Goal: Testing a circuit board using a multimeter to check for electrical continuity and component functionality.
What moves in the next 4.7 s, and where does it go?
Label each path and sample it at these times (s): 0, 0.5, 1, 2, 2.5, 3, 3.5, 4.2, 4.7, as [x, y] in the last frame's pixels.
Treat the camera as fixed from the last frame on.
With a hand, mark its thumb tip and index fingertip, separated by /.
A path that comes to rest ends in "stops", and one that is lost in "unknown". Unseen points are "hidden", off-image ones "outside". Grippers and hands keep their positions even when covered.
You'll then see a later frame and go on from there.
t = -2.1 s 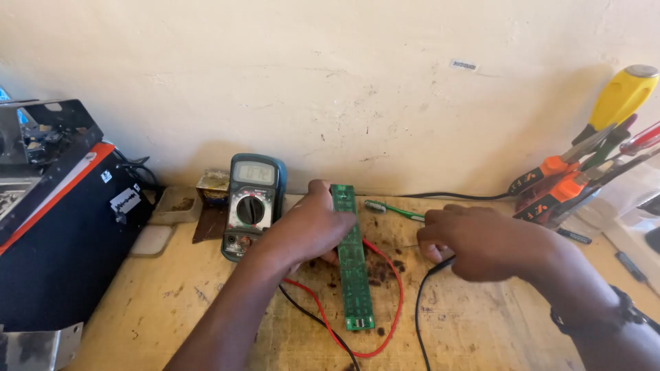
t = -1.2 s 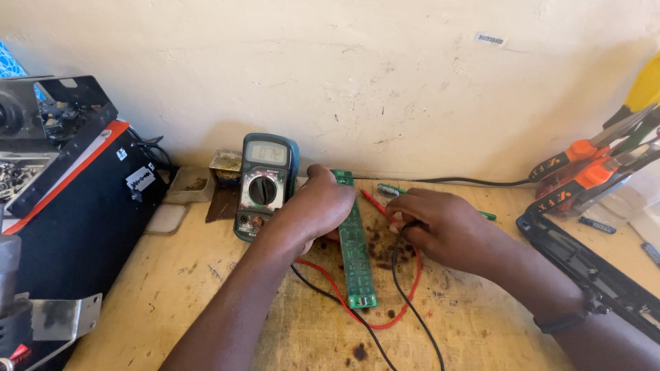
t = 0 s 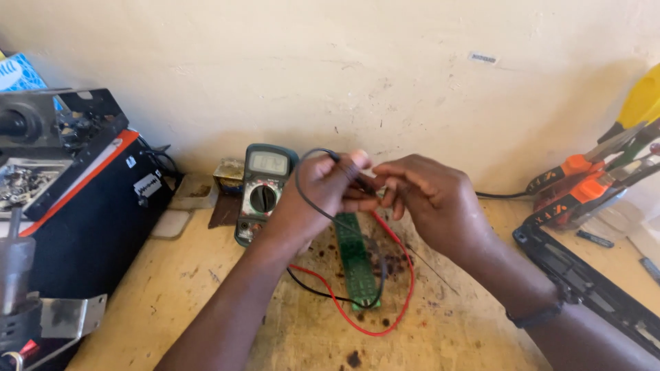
black multimeter probe with lead: [351, 172] [335, 223] [329, 246] [325, 248] [329, 253] [310, 269] [307, 259] [220, 225] [296, 258]
red multimeter probe with lead: [375, 213] [385, 202] [357, 213] [376, 214] [385, 197] [382, 211] [379, 175] [399, 181] [386, 182]
left hand: [362, 152]/[372, 164] [363, 247]/[363, 236] [355, 274]/[353, 268] [345, 275]/[348, 268] [347, 293]/[350, 276] [338, 295]/[339, 282] [333, 283]/[340, 277] [210, 240]/[193, 221] [315, 286]/[324, 275]
right hand: [390, 178]/[376, 174] [397, 200]/[381, 197] [363, 235]/[342, 235] [362, 236]/[346, 212] [364, 187]/[351, 183] [355, 201]/[348, 191] [368, 168]/[360, 188] [386, 174]/[372, 174] [373, 177]/[369, 188]

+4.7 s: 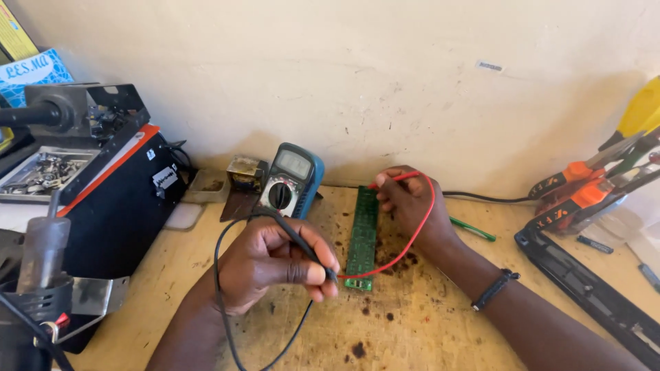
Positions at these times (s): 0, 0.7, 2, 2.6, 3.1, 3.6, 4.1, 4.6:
black multimeter probe with lead: [306, 247] [322, 261] [330, 264] stops
left hand: [324, 274]/[332, 265] [337, 276]/[344, 274] [344, 276]/[350, 277] stops

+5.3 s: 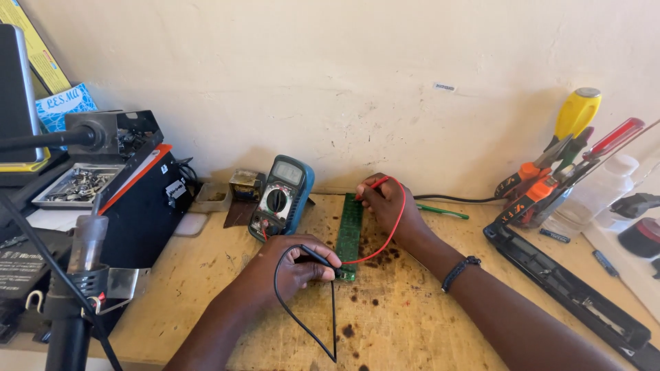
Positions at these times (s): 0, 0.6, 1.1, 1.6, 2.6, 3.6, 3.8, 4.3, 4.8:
black multimeter probe with lead: [319, 258] [319, 260] [318, 258] [317, 259] [319, 258] [260, 218] [261, 217] [262, 200] [264, 195]
left hand: [334, 272]/[339, 268] [334, 276]/[340, 271] [334, 272]/[340, 268] [333, 273]/[339, 269] [333, 272]/[339, 270] [275, 198]/[267, 205] [276, 198]/[268, 205] [284, 195]/[278, 212] [279, 194]/[275, 211]
right hand: [360, 185]/[360, 200] [362, 186]/[361, 201] [363, 182]/[363, 195] [362, 183]/[363, 198] [361, 183]/[362, 199] [362, 184]/[362, 186] stops

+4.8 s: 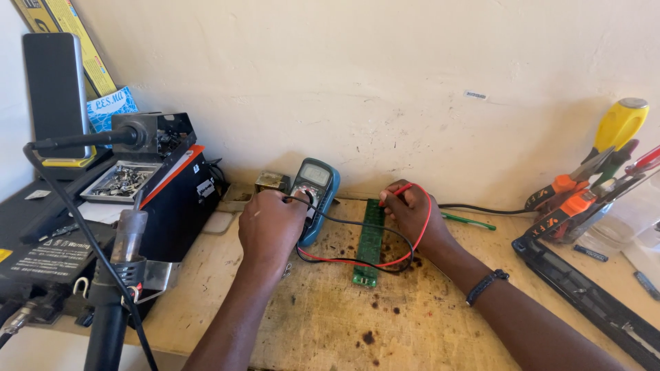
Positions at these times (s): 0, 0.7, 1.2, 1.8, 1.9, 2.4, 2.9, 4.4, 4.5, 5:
black multimeter probe with lead: [289, 199] [289, 203] [287, 212] [287, 214] [287, 214] [321, 202] [345, 241] [339, 248] stops
left hand: [304, 198]/[299, 214] [309, 201]/[295, 204] [305, 201]/[292, 207] [306, 199]/[293, 206] [306, 199]/[293, 206] [315, 201]/[328, 188] [364, 255]/[364, 245] [357, 276]/[356, 266] stops

